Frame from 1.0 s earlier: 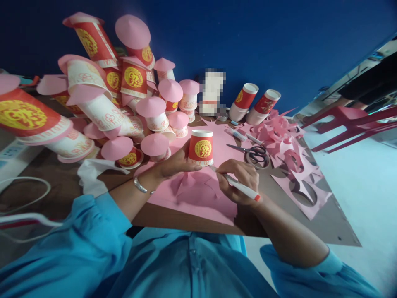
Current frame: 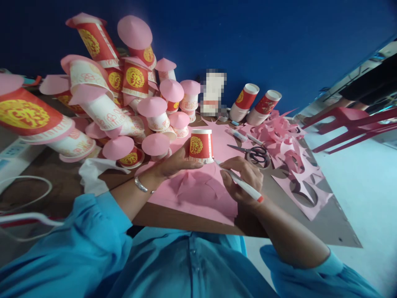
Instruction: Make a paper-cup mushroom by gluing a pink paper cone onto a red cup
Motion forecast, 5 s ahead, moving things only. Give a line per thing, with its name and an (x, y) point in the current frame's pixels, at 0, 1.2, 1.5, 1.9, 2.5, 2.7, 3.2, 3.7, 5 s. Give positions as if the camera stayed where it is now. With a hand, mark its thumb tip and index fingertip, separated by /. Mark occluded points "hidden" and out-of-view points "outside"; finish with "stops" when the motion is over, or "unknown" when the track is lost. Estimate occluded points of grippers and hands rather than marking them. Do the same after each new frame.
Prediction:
right hand: (221, 171)/(219, 169) (218, 172)/(216, 173) (219, 174)/(215, 175) (218, 174)/(215, 176) (216, 174)/(213, 175) (216, 175)/(213, 176) (223, 169)/(222, 166) (219, 168)/(219, 161) (219, 171)/(216, 172)

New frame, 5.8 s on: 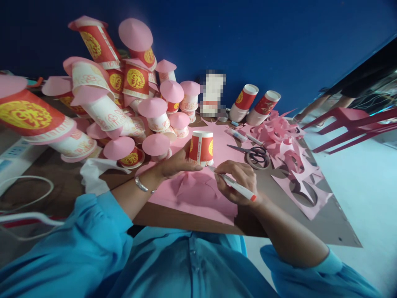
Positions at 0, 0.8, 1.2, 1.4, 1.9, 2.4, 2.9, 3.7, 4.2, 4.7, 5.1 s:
white marker pen with red end: (235, 185) (233, 185) (239, 183) (241, 171) (238, 178) (237, 184) (234, 182) (240, 184) (237, 183) stops
right hand: (218, 175)/(215, 176) (216, 175)/(213, 177) (220, 172)/(219, 170) (225, 163)/(226, 158) (219, 170)/(219, 166) (219, 173)/(217, 174) (218, 173)/(215, 174) (221, 174)/(218, 176) (220, 173)/(218, 175) stops

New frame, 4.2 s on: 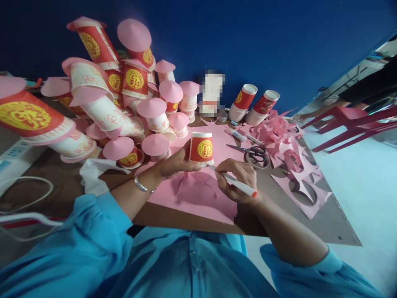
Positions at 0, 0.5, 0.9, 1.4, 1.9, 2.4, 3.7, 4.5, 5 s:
white marker pen with red end: (236, 182) (237, 180) (237, 180) (240, 178) (238, 174) (238, 184) (233, 183) stops
right hand: (219, 173)/(217, 175) (221, 168)/(218, 172) (220, 170)/(218, 174) (222, 167)/(222, 167) (220, 165)/(221, 158) (218, 173)/(216, 171) (217, 173)/(214, 173) stops

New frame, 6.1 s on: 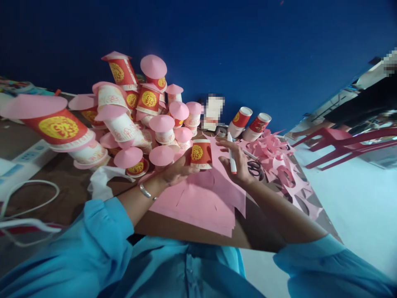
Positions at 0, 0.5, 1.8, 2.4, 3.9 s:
white marker pen with red end: (231, 153) (227, 159) (228, 156) (226, 147) (220, 152)
right hand: (220, 160)/(220, 144) (211, 177)/(218, 147) (219, 160)/(219, 148) (218, 141)/(215, 142) (205, 175)/(213, 142)

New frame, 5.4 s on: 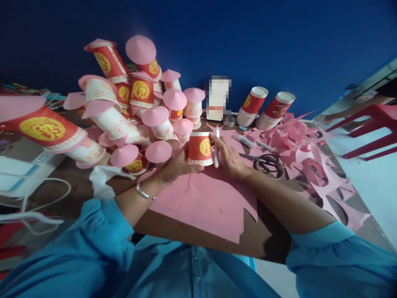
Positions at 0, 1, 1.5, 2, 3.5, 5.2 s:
white marker pen with red end: (216, 147) (240, 141) (227, 173) (224, 176) (228, 168) (215, 178)
left hand: (205, 167)/(206, 140) (213, 172)/(199, 139) (212, 173)/(199, 137) (213, 171)/(198, 137) (211, 171)/(198, 139) (214, 170)/(200, 135)
right hand: (207, 161)/(210, 134) (230, 136)/(226, 129) (212, 167)/(209, 163) (210, 165)/(206, 163) (215, 158)/(212, 159) (206, 171)/(201, 167)

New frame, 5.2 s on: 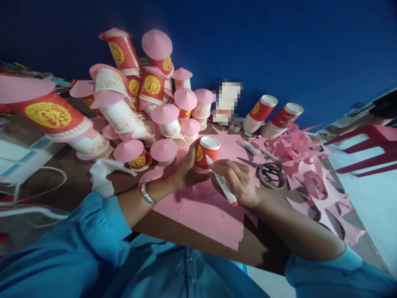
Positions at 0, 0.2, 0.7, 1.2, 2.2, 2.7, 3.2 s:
white marker pen with red end: (222, 182) (223, 181) (221, 181) (221, 182) (229, 177) (230, 184) (221, 182)
left hand: (219, 174)/(207, 137) (218, 175)/(207, 138) (219, 176)/(207, 138) (214, 175)/(203, 139) (218, 169)/(203, 141) (215, 165)/(203, 141) (215, 173)/(205, 139)
right hand: (213, 174)/(209, 170) (213, 174)/(209, 168) (212, 174)/(209, 172) (212, 174)/(209, 172) (217, 166)/(215, 164) (216, 172)/(214, 169) (210, 175)/(209, 171)

